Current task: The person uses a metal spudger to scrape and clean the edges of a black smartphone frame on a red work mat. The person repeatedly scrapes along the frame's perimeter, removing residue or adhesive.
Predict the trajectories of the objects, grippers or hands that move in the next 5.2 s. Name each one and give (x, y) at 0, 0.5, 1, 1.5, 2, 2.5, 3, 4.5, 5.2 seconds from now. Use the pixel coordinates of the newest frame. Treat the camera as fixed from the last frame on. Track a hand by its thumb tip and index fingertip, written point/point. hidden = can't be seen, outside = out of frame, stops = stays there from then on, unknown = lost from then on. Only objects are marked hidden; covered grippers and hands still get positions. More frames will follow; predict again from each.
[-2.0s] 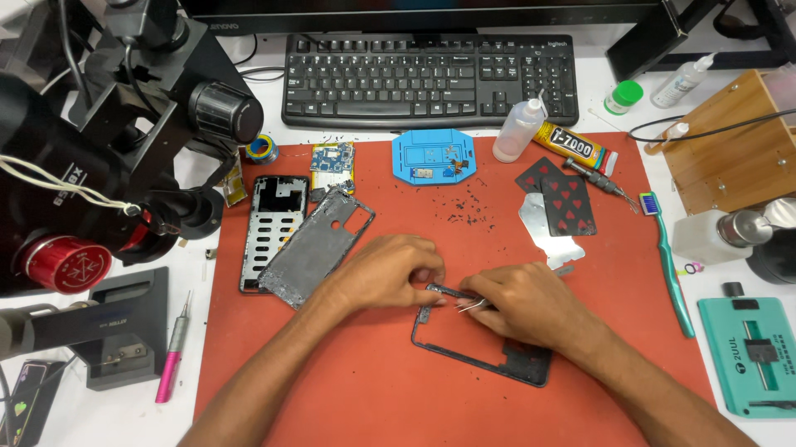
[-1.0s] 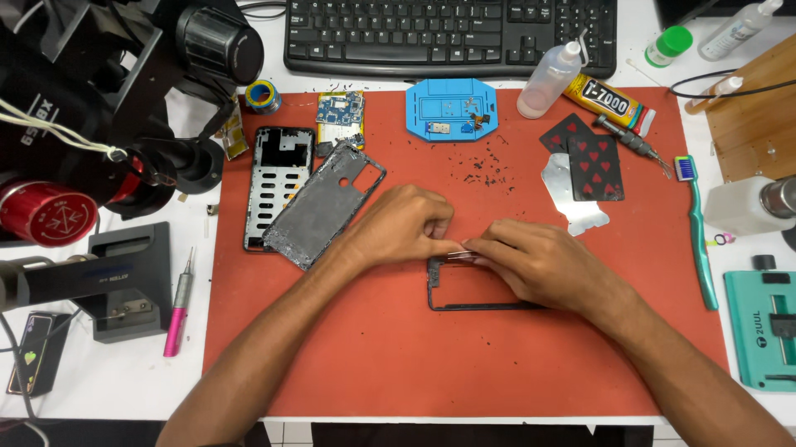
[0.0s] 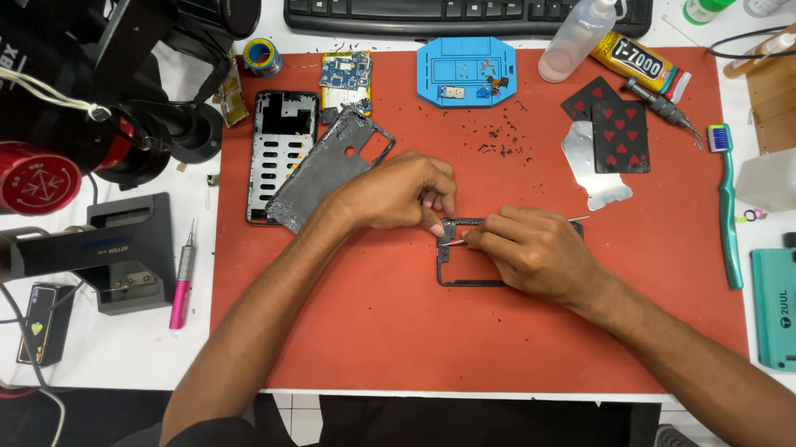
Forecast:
left hand: (443, 235)/(454, 218) (442, 234)/(451, 219) (442, 233)/(450, 218) (442, 234)/(451, 218) (442, 234)/(451, 218) (443, 233)/(451, 218) (446, 232)/(451, 216) (446, 232)/(450, 217) (439, 277)/(447, 218)

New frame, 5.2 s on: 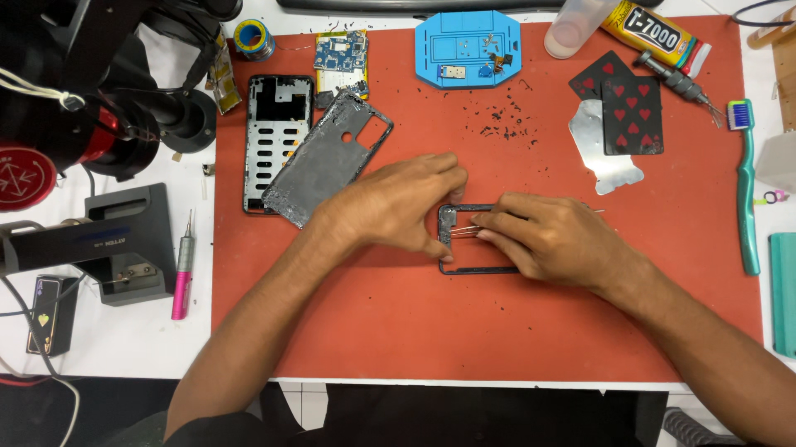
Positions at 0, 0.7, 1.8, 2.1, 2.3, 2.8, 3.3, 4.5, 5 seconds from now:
left hand: (441, 265)/(449, 205) (440, 268)/(452, 206) (451, 248)/(467, 200) (440, 226)/(469, 195) (443, 231)/(468, 200) (451, 229)/(460, 197) (452, 230)/(457, 199) (441, 232)/(457, 204) (441, 221)/(457, 204)

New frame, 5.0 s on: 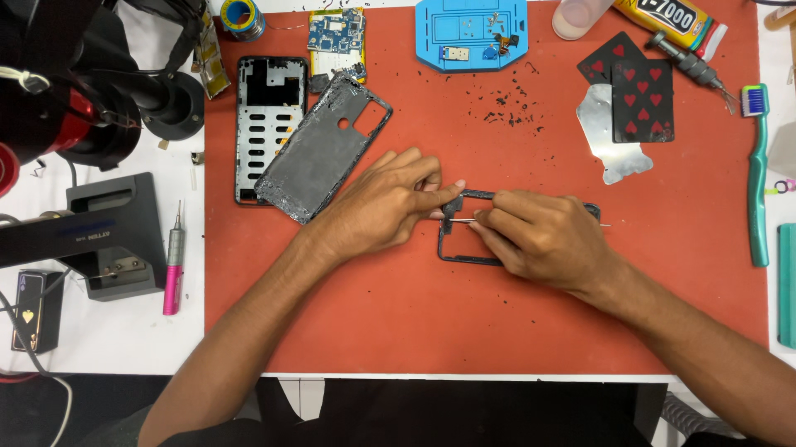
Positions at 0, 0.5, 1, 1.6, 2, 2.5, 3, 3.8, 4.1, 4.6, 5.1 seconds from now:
right hand: (482, 218)/(496, 228) (481, 220)/(486, 223) (478, 219)/(481, 222) (480, 216)/(481, 220) (478, 212)/(479, 216) (474, 222)/(472, 215) (473, 216)/(475, 213) (469, 216)/(470, 217) stops

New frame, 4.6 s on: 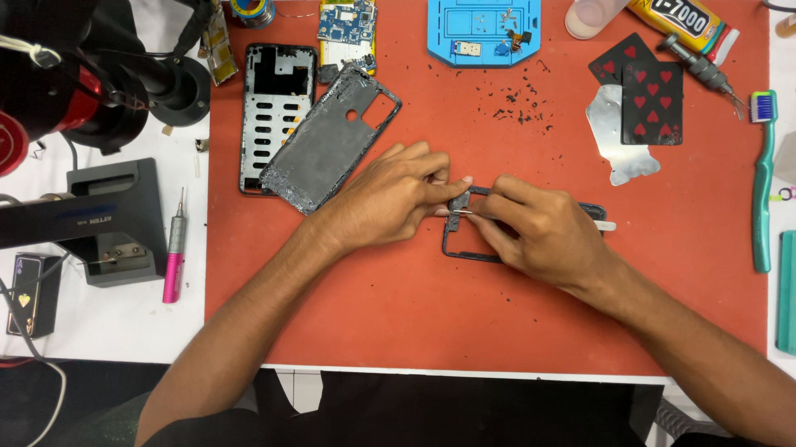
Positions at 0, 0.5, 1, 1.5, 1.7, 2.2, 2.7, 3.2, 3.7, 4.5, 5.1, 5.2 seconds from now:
black smartphone frame: (524, 227) (523, 228) (524, 227) (524, 228) (524, 228) (522, 224) (528, 224) (510, 238) (490, 245) (426, 255) stops
metal tweezers: (532, 219) (534, 220) (532, 216) (553, 189) (557, 188) (549, 187) (605, 171) (570, 200) (554, 226) (572, 197) (561, 189) (561, 186)
left hand: (448, 210)/(465, 195) (450, 210)/(467, 193) (448, 210)/(468, 192) (459, 212)/(464, 186) (460, 225)/(457, 189) (459, 249)/(454, 206) (476, 200)/(473, 200) (470, 194)/(470, 194) (473, 187)/(454, 168) (473, 207)/(501, 189) (479, 212)/(494, 200) (481, 210)/(493, 201)
right hand: (478, 211)/(480, 215) (476, 210)/(479, 215) (476, 209)/(476, 209) (504, 187)/(499, 176) (501, 190)/(500, 181) (494, 191)/(496, 189) (548, 183)/(538, 166) (517, 221)/(512, 197) (499, 231)/(504, 206) (531, 216)/(508, 204) (527, 197)/(531, 204) (528, 194)/(531, 203)

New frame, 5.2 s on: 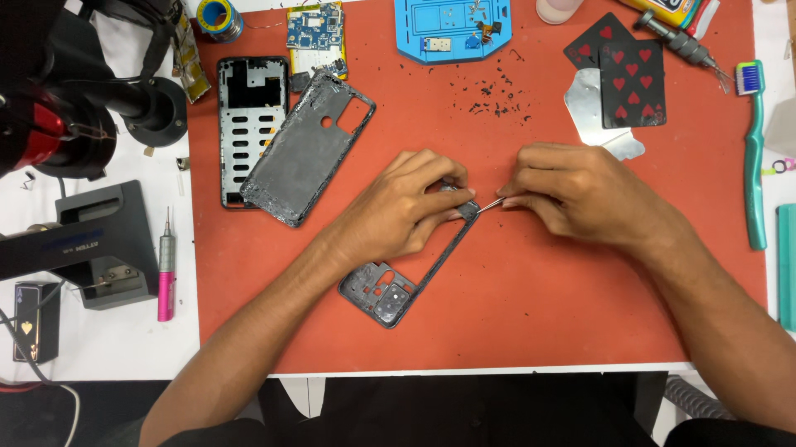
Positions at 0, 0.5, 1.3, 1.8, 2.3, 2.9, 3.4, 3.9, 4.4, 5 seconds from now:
left hand: (462, 209)/(473, 199) (460, 209)/(467, 202) (459, 205)/(464, 204) (460, 207)/(463, 202) (461, 205)/(457, 201) (461, 205)/(459, 203) (458, 203)/(454, 203) (457, 201)/(454, 196) (455, 195)/(453, 187) (456, 196)/(455, 190)
right hand: (508, 189)/(512, 199) (493, 200)/(512, 204) (496, 194)/(519, 201) (495, 194)/(516, 199) (498, 192)/(522, 199) (502, 190)/(525, 195) (495, 191)/(520, 201) (497, 187)/(511, 191) (499, 186)/(504, 186) (487, 190)/(512, 196)

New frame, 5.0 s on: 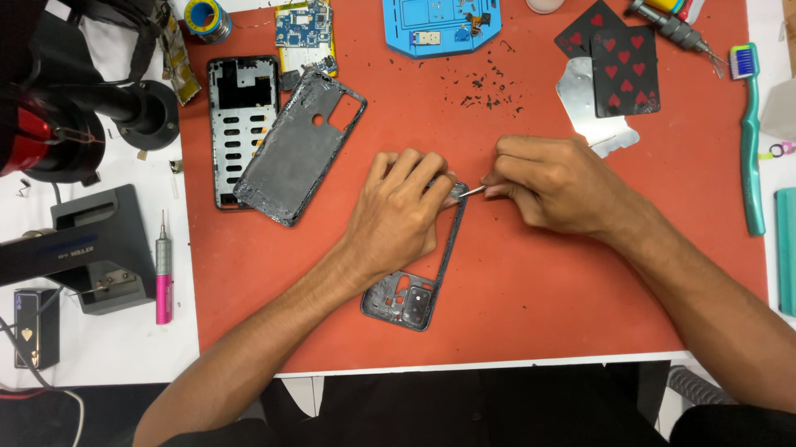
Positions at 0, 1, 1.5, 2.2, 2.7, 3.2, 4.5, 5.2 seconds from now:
left hand: (450, 190)/(448, 184) (450, 192)/(448, 189) (451, 190)/(447, 191) (451, 191)/(451, 189) (448, 190)/(446, 179) (444, 180)/(439, 174) (443, 177)/(441, 160) (444, 176)/(440, 159)
right hand: (481, 184)/(506, 189) (484, 179)/(505, 185) (490, 174)/(516, 182) (484, 178)/(509, 184) (485, 175)/(491, 174) (499, 161)/(496, 158) (488, 162)/(490, 173) (484, 169)/(486, 173)

